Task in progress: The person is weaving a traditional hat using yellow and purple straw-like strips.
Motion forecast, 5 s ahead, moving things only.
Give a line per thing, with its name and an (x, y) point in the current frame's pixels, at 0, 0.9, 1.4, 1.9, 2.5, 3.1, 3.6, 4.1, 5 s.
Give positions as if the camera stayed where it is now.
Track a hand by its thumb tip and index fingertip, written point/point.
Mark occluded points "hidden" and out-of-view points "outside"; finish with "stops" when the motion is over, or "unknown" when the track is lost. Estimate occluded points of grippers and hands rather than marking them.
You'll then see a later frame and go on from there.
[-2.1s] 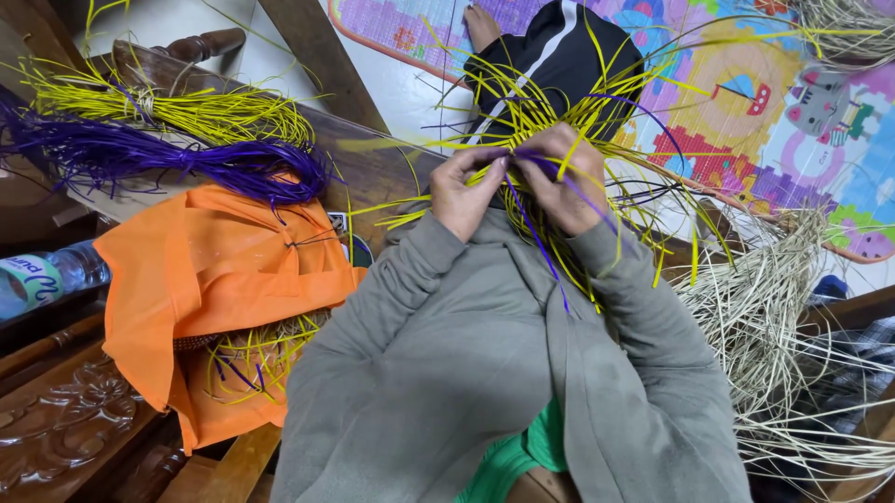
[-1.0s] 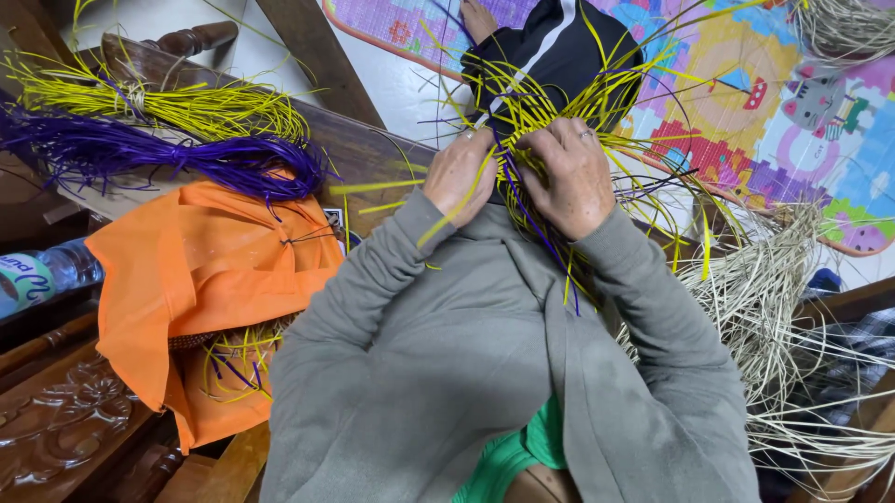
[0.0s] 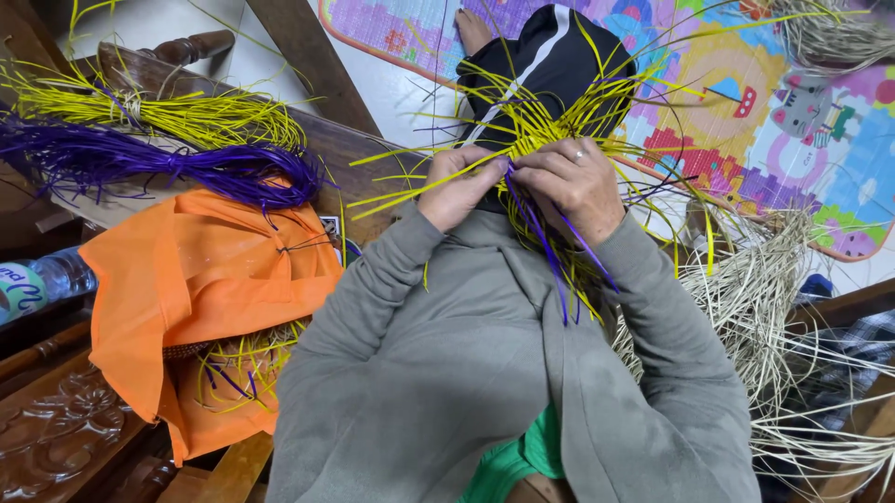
left hand: (504, 164)/(510, 166) (499, 167)/(500, 155) (499, 148)/(498, 149) (497, 162)/(496, 163) (496, 162)/(502, 163) (496, 165)/(495, 151) (491, 159)/(482, 142) (497, 154)/(496, 158) (499, 162)/(496, 152)
right hand: (526, 184)/(519, 172) (512, 163)/(506, 143) (506, 190)/(504, 179) (512, 169)/(519, 148) (513, 167)/(505, 152) (515, 153)/(513, 140) (514, 152)/(512, 141) (514, 152)/(512, 143) (510, 163)/(511, 149)

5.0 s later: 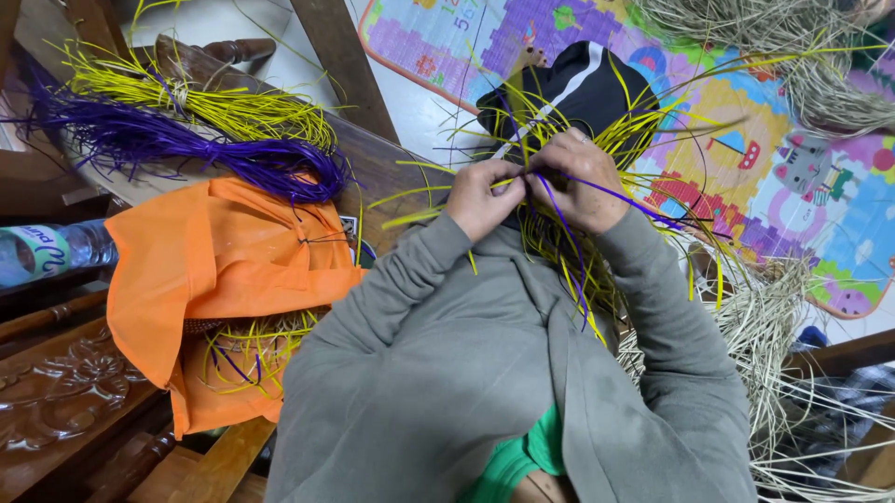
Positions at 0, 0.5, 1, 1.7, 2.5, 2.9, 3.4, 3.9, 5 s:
right hand: (531, 182)/(533, 170) (529, 172)/(526, 161) (537, 184)/(540, 169) (536, 176)/(542, 163) (519, 212)/(518, 198) (530, 200)/(538, 185) (549, 202)/(553, 176) (539, 190)/(550, 160) (534, 179)/(529, 165)

